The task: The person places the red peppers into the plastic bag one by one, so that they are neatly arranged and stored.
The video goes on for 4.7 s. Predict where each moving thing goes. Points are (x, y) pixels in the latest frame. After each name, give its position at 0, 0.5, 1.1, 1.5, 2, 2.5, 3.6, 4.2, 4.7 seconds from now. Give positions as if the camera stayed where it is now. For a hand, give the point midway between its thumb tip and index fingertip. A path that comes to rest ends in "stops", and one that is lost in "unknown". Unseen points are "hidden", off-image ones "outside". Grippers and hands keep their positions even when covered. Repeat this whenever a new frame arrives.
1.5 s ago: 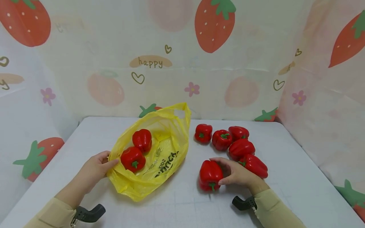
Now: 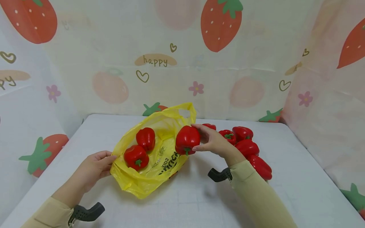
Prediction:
red bell pepper: (188, 140) (170, 134) (163, 132) (165, 130) (165, 132) stops
right hand: (188, 135) (172, 128) (165, 126) (167, 124) (167, 127) (167, 130) (170, 129) (187, 130) (214, 136)

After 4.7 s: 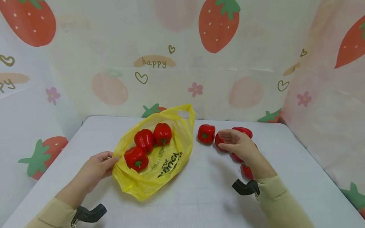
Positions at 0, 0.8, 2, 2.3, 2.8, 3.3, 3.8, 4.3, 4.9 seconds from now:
red bell pepper: (246, 171) (246, 171) (257, 171) (249, 172) (237, 171) (234, 172) stops
right hand: (213, 136) (253, 146) (254, 162) (247, 164) (237, 165) (235, 166) (231, 164) stops

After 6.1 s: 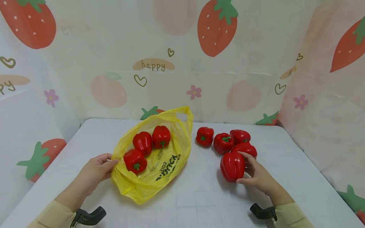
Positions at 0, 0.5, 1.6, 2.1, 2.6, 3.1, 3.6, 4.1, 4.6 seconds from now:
red bell pepper: (232, 167) (224, 158) (191, 143) (172, 141) (160, 144) (157, 145) (155, 146) (151, 150) (150, 153)
right hand: (230, 162) (223, 154) (191, 140) (173, 137) (162, 140) (158, 140) (156, 142) (154, 146) (152, 149)

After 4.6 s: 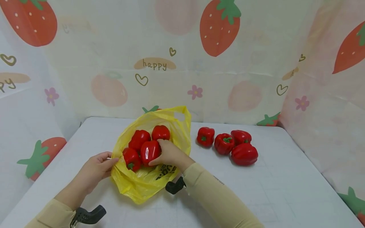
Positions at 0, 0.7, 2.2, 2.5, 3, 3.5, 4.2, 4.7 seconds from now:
right hand: (153, 149) (154, 147) (181, 138) (197, 136) (217, 138) (235, 139) (246, 144) (246, 147)

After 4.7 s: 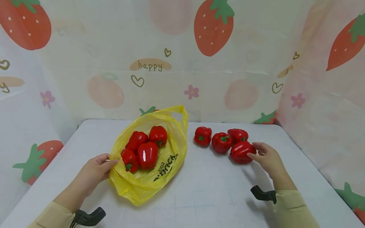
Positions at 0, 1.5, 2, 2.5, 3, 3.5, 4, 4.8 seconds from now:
red bell pepper: (242, 153) (239, 153) (240, 152) (241, 152) (242, 152) (247, 146) (239, 140) (204, 130)
right hand: (243, 146) (235, 148) (237, 147) (236, 147) (238, 147) (243, 143) (235, 138) (203, 128)

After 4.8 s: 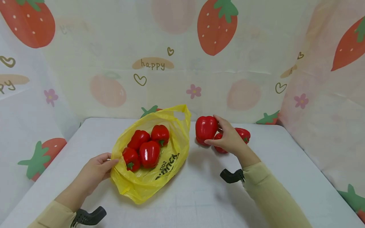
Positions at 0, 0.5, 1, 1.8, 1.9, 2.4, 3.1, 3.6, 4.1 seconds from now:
red bell pepper: (206, 129) (186, 130) (173, 137) (170, 146) (170, 146) (171, 152) stops
right hand: (205, 127) (186, 127) (173, 133) (170, 140) (169, 141) (171, 145) (172, 143) (175, 138) (181, 133)

